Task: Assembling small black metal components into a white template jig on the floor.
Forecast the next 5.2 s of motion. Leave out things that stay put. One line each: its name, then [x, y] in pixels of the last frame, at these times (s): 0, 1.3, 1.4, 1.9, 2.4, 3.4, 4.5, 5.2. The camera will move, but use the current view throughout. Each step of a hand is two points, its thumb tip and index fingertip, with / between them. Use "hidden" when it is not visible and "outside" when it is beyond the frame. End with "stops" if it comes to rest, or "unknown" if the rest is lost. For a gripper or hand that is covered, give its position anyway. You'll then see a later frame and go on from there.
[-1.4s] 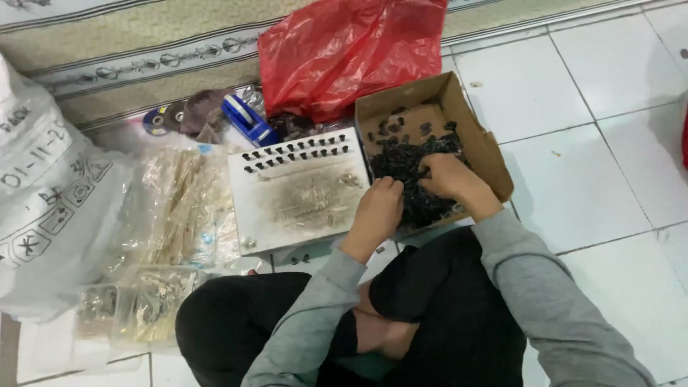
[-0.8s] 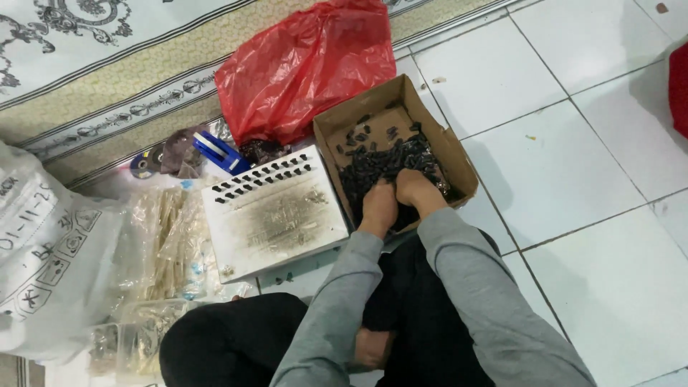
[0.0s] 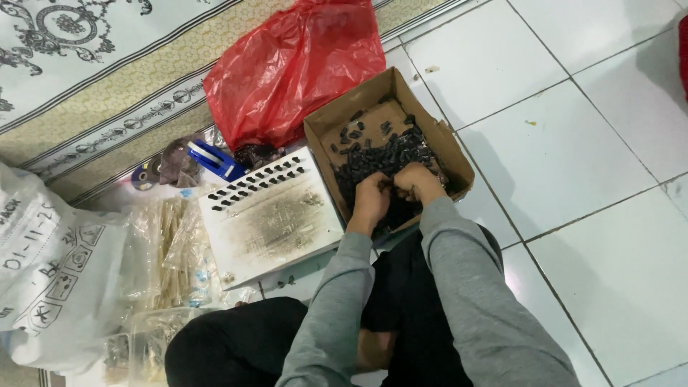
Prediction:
small black component: hidden [293, 196] [295, 191] [285, 195] [285, 197] [288, 199] [305, 179] [308, 181]
left hand: [388, 187]/[392, 180] [267, 209]/[271, 203] [269, 205]/[274, 198] [269, 199]/[274, 194] [268, 199]/[272, 194] [271, 199]/[275, 192] [301, 204]/[294, 182] [303, 204]/[300, 190]
right hand: [393, 182]/[401, 190] [293, 194]/[289, 197] [295, 189]/[293, 191] [289, 190]/[287, 193] [290, 197]/[288, 199] [293, 199]/[291, 204] [306, 179]/[304, 178] [311, 178]/[301, 171]

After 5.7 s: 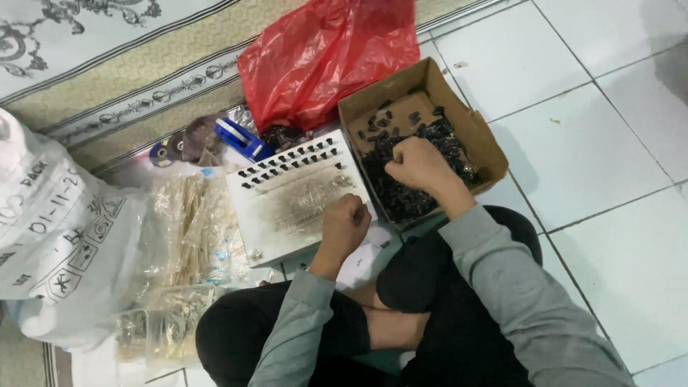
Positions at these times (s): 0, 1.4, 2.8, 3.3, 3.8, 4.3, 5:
left hand: [364, 209]/[359, 217] [426, 163]/[424, 162] [301, 191]/[303, 184] [304, 181]/[308, 176] [305, 181]/[310, 175] [305, 181]/[308, 175] [309, 178]/[310, 167]
right hand: [395, 165]/[405, 173] [437, 160]/[434, 165] [316, 181]/[310, 175] [318, 173]/[315, 168] [315, 174]/[310, 171] [318, 180]/[310, 179] [316, 173]/[311, 167]

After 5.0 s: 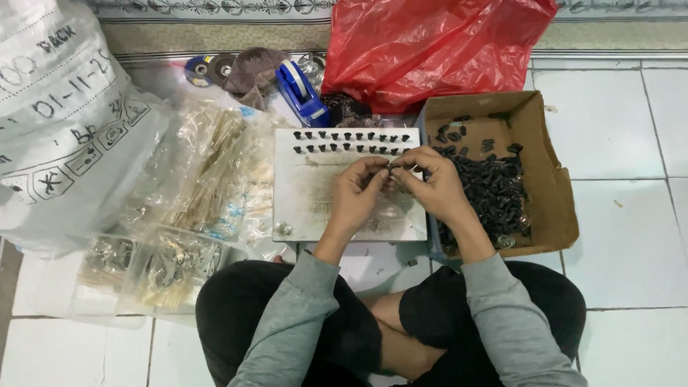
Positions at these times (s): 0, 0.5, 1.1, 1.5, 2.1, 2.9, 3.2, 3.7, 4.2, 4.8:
left hand: [386, 172]/[389, 160] [383, 190]/[379, 164] [388, 194]/[384, 168] [388, 194]/[381, 166] [458, 204]/[460, 200] [459, 184]/[461, 181] [459, 185]/[462, 182] [454, 185]/[458, 184] [460, 189]/[465, 187] [471, 178]/[472, 176]
right hand: [394, 170]/[392, 162] [398, 171]/[400, 169] [396, 172]/[395, 168] [396, 173]/[398, 161] [476, 193]/[477, 184] [478, 190]/[473, 181] [474, 190]/[472, 181] [477, 189]/[474, 181] [476, 189]/[472, 185] [488, 177]/[481, 178]

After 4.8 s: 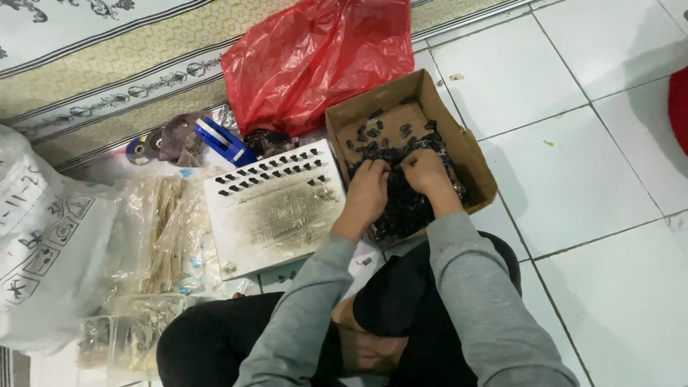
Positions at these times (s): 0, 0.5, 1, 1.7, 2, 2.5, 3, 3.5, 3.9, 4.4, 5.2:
small black component: hidden [297, 186] [290, 181] [291, 187] [295, 185] [294, 165] [303, 183] stops
left hand: [383, 172]/[386, 170] [273, 202]/[276, 193] [277, 187]/[283, 181] [279, 186]/[284, 180] [284, 186]/[288, 180] [274, 189]/[271, 173] [294, 202]/[290, 184] [295, 205]/[291, 186] [293, 206]/[287, 185] [356, 206]/[349, 207] [397, 187]/[398, 187]
right hand: [408, 164]/[405, 166] [301, 186]/[296, 189] [293, 178]/[290, 182] [293, 183]/[290, 188] [297, 184]/[293, 186] [295, 162]/[291, 161] [305, 183]/[307, 181] [303, 185]/[304, 181] [299, 185]/[298, 176] [386, 163]/[388, 156] [417, 183]/[411, 177]

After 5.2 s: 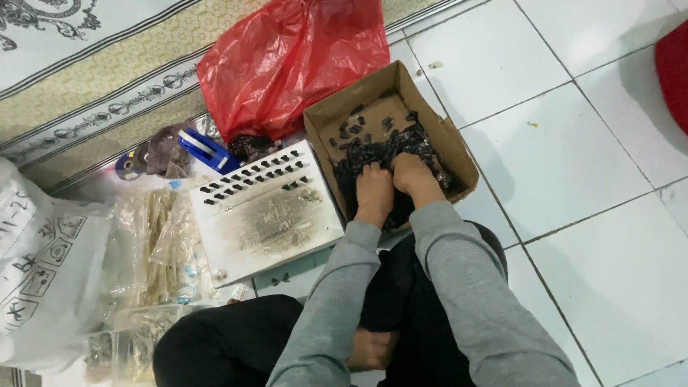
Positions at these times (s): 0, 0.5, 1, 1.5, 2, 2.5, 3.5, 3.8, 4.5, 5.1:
small black component: hidden hidden hidden hidden hidden hidden [372, 158] [291, 192] [271, 195] [268, 196]
left hand: [380, 184]/[382, 184] [378, 188]/[383, 185] [366, 190]/[368, 196] [388, 178]/[389, 181] [394, 169]/[391, 167] [388, 171]/[388, 170] [294, 201]/[299, 195] [259, 215]/[263, 205] [266, 203]/[269, 195] [265, 200]/[266, 193]
right hand: [401, 178]/[395, 172] [391, 181]/[387, 178] [425, 168]/[425, 173] [417, 170]/[418, 174] [403, 167]/[400, 165] [392, 173]/[397, 168] [374, 162]/[372, 156] [294, 193]/[288, 183] [273, 191]/[269, 186] [270, 194]/[264, 193]

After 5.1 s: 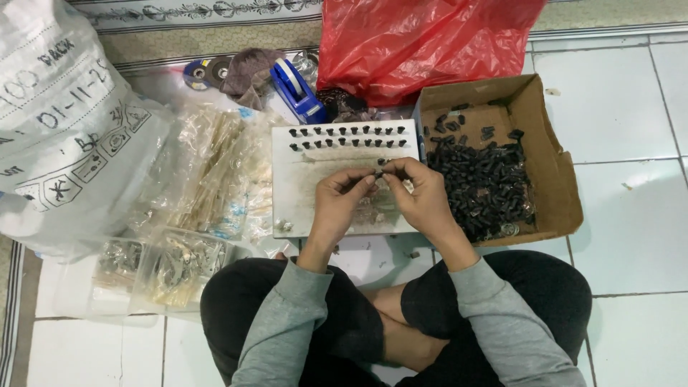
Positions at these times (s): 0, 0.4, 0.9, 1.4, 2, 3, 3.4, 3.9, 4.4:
small black component: [378, 174] [378, 176] [379, 187] [374, 169] [363, 165] stops
left hand: [372, 176]/[372, 169] [371, 177]/[373, 171] [374, 186]/[378, 179] [371, 175]/[373, 166] [362, 186]/[356, 164] [365, 183]/[357, 162] [432, 212]/[440, 207] [448, 205]/[448, 217] [447, 201]/[450, 206]
right hand: [386, 173]/[382, 170] [386, 179]/[386, 174] [386, 187]/[385, 177] [381, 169]/[376, 165] [367, 163]/[373, 165] [389, 162]/[390, 149] [466, 215]/[463, 201] [472, 211]/[464, 204] [465, 201]/[458, 194]

